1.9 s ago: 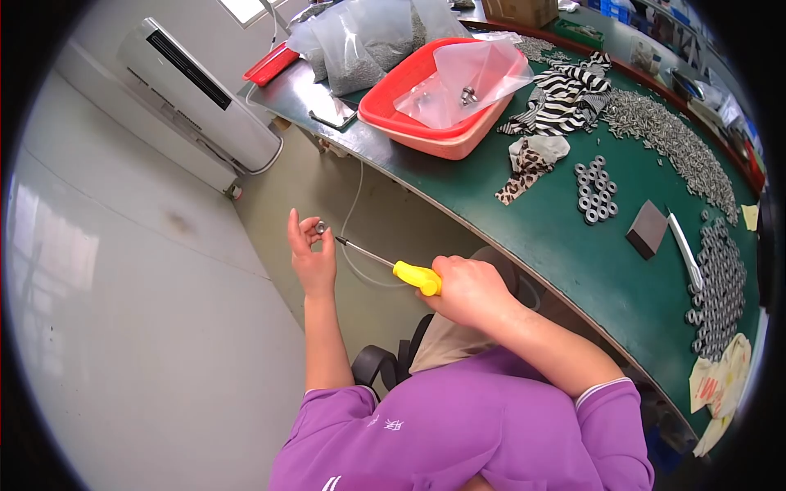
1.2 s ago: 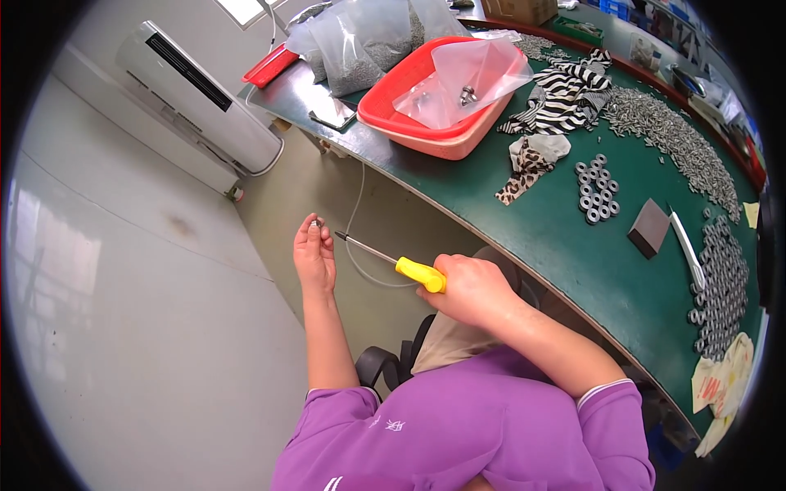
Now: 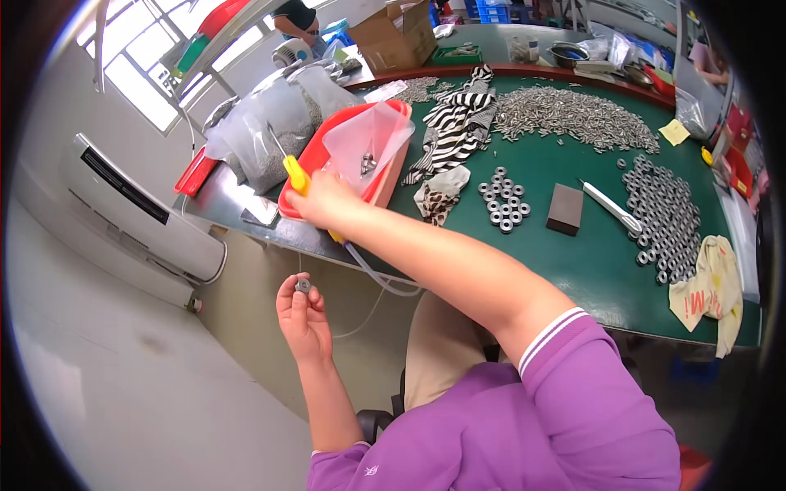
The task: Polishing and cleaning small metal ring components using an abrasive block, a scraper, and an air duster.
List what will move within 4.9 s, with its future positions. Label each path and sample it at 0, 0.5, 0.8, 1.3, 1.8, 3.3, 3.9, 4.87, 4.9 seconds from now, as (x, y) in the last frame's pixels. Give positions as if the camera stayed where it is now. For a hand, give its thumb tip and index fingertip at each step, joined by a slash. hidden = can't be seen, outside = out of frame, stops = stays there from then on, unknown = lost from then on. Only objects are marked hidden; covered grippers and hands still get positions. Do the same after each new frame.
small metal ring: (302, 286) (361, 250) (393, 217) (397, 195) (386, 199) hidden hidden hidden hidden
yellow air duster gun: (298, 178) (313, 199) stops
leopard-print cloth: (440, 196) (440, 196) (428, 225) (410, 180) (418, 194) (420, 177) (420, 169) (403, 179) (404, 186)
left hand: (297, 290)/(292, 275) (353, 252)/(355, 234) (378, 219)/(388, 205) (384, 198)/(396, 182) (383, 191)/(393, 174) (414, 197)/(386, 148) (412, 184)/(380, 137) (408, 198)/(377, 147) (409, 200)/(378, 148)
right hand: (287, 196)/(315, 187) (408, 175)/(405, 151) (429, 209)/(422, 198) (415, 180)/(422, 171) (419, 193)/(415, 181) (412, 172)/(412, 162) (410, 174)/(412, 164) (426, 180)/(414, 163) (424, 191)/(408, 174)

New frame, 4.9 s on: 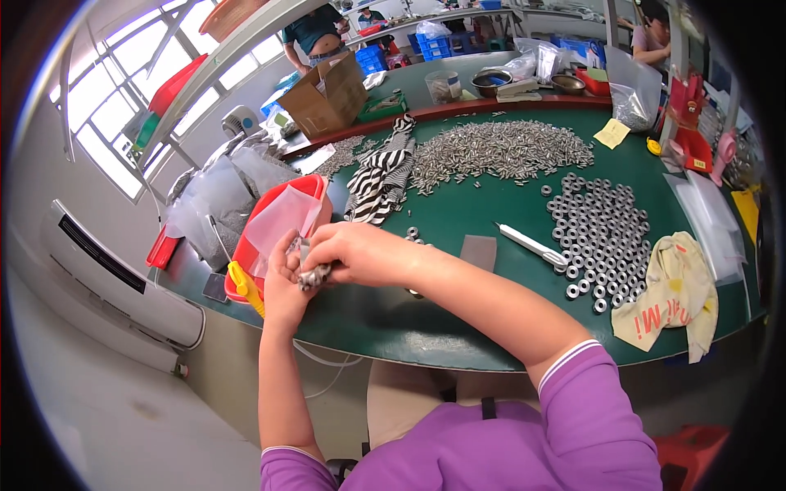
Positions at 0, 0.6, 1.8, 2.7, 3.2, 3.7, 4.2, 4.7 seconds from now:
small metal ring: hidden hidden (316, 270) (342, 277) (375, 264) (395, 270) (374, 284) (371, 289)
leopard-print cloth: (311, 270) (323, 281) (341, 230) (364, 252) stops
white scraper knife: (533, 247) (533, 247) (533, 247) (525, 228) (521, 218) (508, 268) (430, 285) (415, 292)
gray-brown abrasive block: (478, 254) (478, 254) (478, 254) (478, 254) (478, 254) (485, 239) (487, 225) (487, 225)
left hand: (325, 277)/(294, 232) (326, 287)/(327, 253) (301, 277)/(312, 259) (331, 280)/(342, 268) (359, 266)/(373, 247) (382, 276)/(390, 255) (366, 289)/(369, 266) (366, 294)/(344, 254)
right hand: (332, 270)/(314, 258) (331, 290)/(321, 277) (334, 221)/(344, 218) (408, 199)/(407, 166) (536, 234)/(530, 215) (518, 279)/(510, 263) (458, 303)/(437, 276) (458, 310)/(430, 291)

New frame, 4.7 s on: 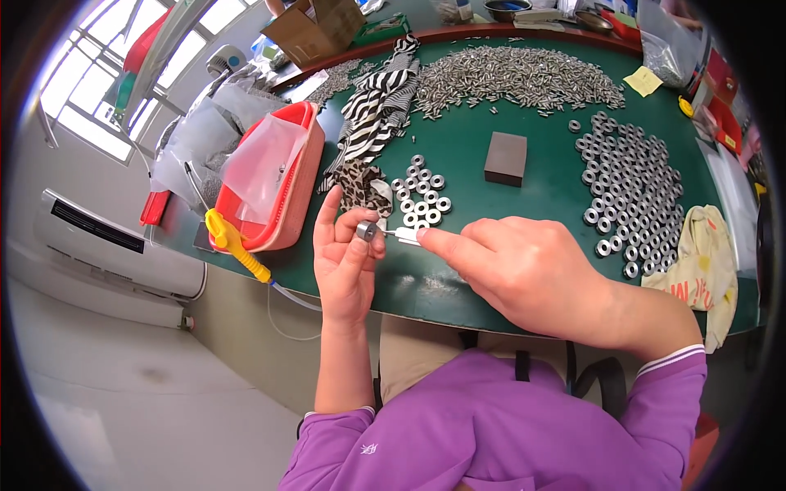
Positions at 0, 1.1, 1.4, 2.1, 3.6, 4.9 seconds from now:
small metal ring: (366, 231) (382, 228) (381, 226) (383, 224) (387, 225) (388, 220)
white scraper knife: (420, 237) (435, 235) (441, 243) (437, 236) (450, 226) (432, 210)
left hand: (360, 238)/(334, 190) (381, 235)/(341, 188) (380, 232)/(342, 189) (381, 231)/(345, 189) (375, 224)/(385, 212) (378, 220)/(374, 196)
right hand: (473, 262)/(439, 236) (474, 264)/(448, 240) (460, 254)/(447, 236) (460, 255)/(442, 228) (474, 248)/(448, 229) (474, 234)/(453, 212)

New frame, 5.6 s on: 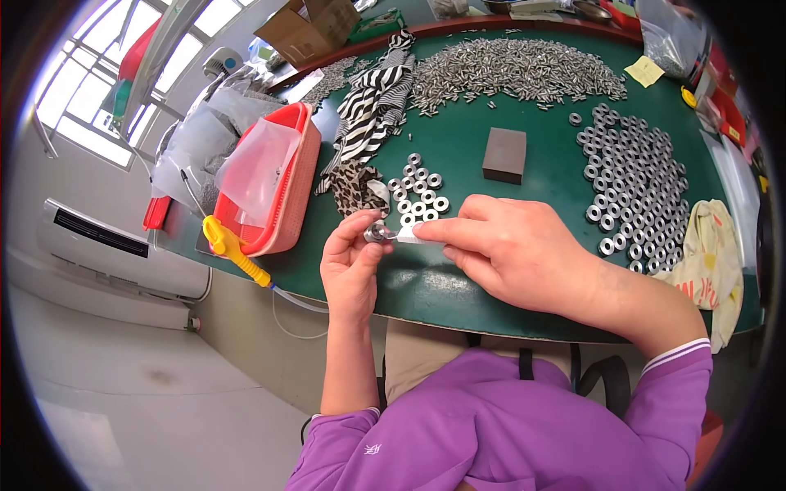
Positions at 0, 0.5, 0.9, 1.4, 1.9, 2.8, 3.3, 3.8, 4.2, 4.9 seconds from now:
white scraper knife: (421, 234) (423, 242) (441, 236) (466, 198) (489, 195) (439, 205) (427, 239) (424, 247) (443, 247) (429, 240)
left hand: (376, 242)/(366, 219) (376, 245)/(364, 224) (385, 238)/(377, 221) (370, 230)/(374, 223) (375, 228)/(377, 222) (364, 239)/(360, 221) (363, 235)/(365, 216) (376, 243)/(375, 223) (375, 239)/(383, 227) (381, 242)/(372, 221)
right hand: (456, 255)/(439, 236) (462, 266)/(439, 247) (467, 259)/(438, 240) (485, 225)/(448, 199) (516, 237)/(493, 187) (472, 235)/(445, 198) (454, 254)/(431, 226) (453, 266)/(435, 242) (464, 274)/(451, 253) (470, 263)/(458, 246)

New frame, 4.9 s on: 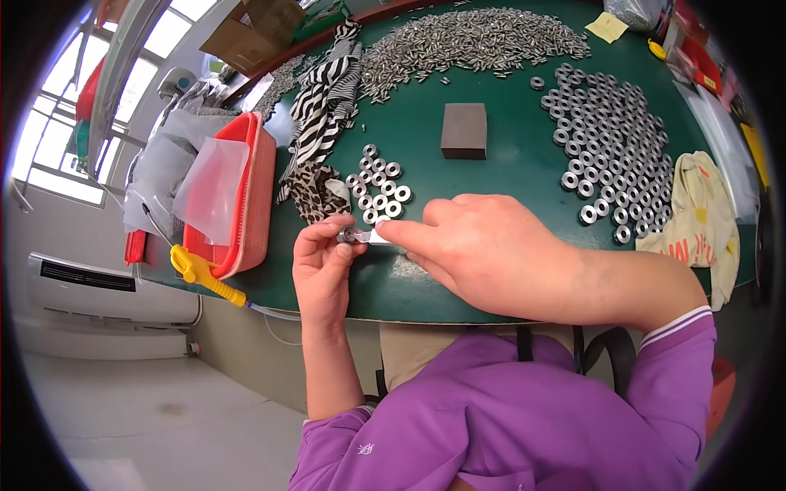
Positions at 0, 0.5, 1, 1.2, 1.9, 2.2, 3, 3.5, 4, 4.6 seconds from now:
small metal ring: (348, 236) (356, 239) (357, 239) (358, 237) (338, 236) (343, 222) (345, 219) (343, 219) (338, 220) (333, 220)
white scraper knife: (389, 238) (397, 240) (407, 236) (400, 238) (418, 192) (449, 174) (440, 187) (434, 195) stops
handful of metal rings: (384, 193) (384, 193) (384, 193) (384, 193) (384, 193) (384, 193) (384, 193) (367, 199) (366, 199) (379, 187)
left hand: (346, 245)/(333, 224) (361, 250)/(344, 231) (360, 250)/(345, 231) (361, 250)/(345, 233) (331, 236)/(333, 226) (335, 225)/(336, 212) (337, 219)/(341, 209) (340, 222)/(341, 211) unknown
right hand: (439, 255)/(423, 238) (430, 259)/(406, 237) (431, 257)/(405, 237) (429, 258)/(405, 239) (449, 222)/(398, 188) (495, 209)/(469, 163) (401, 231)/(405, 162) (384, 217)/(381, 182) (379, 212)/(379, 189) (383, 190)/(388, 177)

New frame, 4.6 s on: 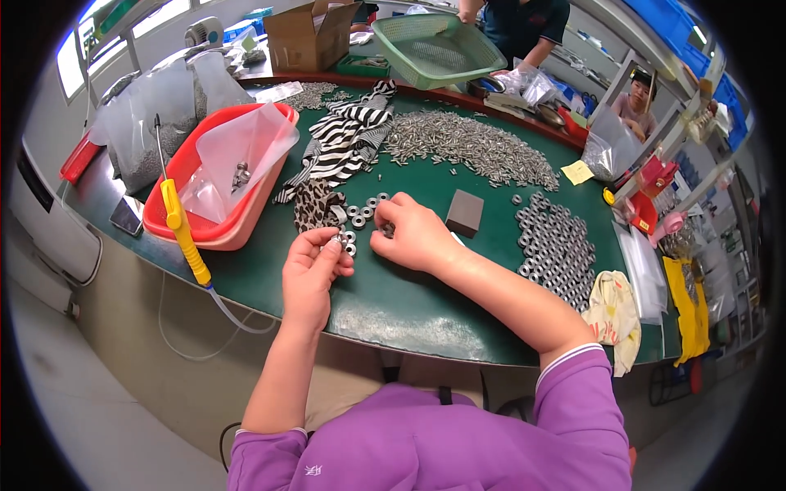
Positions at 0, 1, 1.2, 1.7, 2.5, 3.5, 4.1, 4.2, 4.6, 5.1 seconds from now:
small metal ring: (336, 241) (330, 240) (326, 242) (328, 245) (331, 246) (321, 265) (343, 276) (343, 276) (339, 268) (336, 268)
white scraper knife: (461, 242) (461, 242) (461, 242) (461, 242) (461, 242) (409, 275) (404, 287) (406, 287) (424, 285) (404, 286)
left hand: (334, 241)/(335, 231) (322, 241)/(324, 231) (316, 244)/(318, 233) (321, 246)/(322, 236) (325, 249)/(324, 237) (309, 271)/(313, 248) (336, 277)/(334, 259) (335, 276)/(335, 260) (324, 263)/(333, 250) (322, 268)/(326, 248)
right hand: (380, 235)/(387, 226) (437, 92)/(439, 86) (402, 123)/(401, 112) (389, 223)/(386, 208) (434, 87)/(436, 83) (445, 292)/(430, 266) (440, 312)/(423, 286) (441, 311)/(424, 285) (446, 311)/(425, 280) (442, 315)/(428, 287)

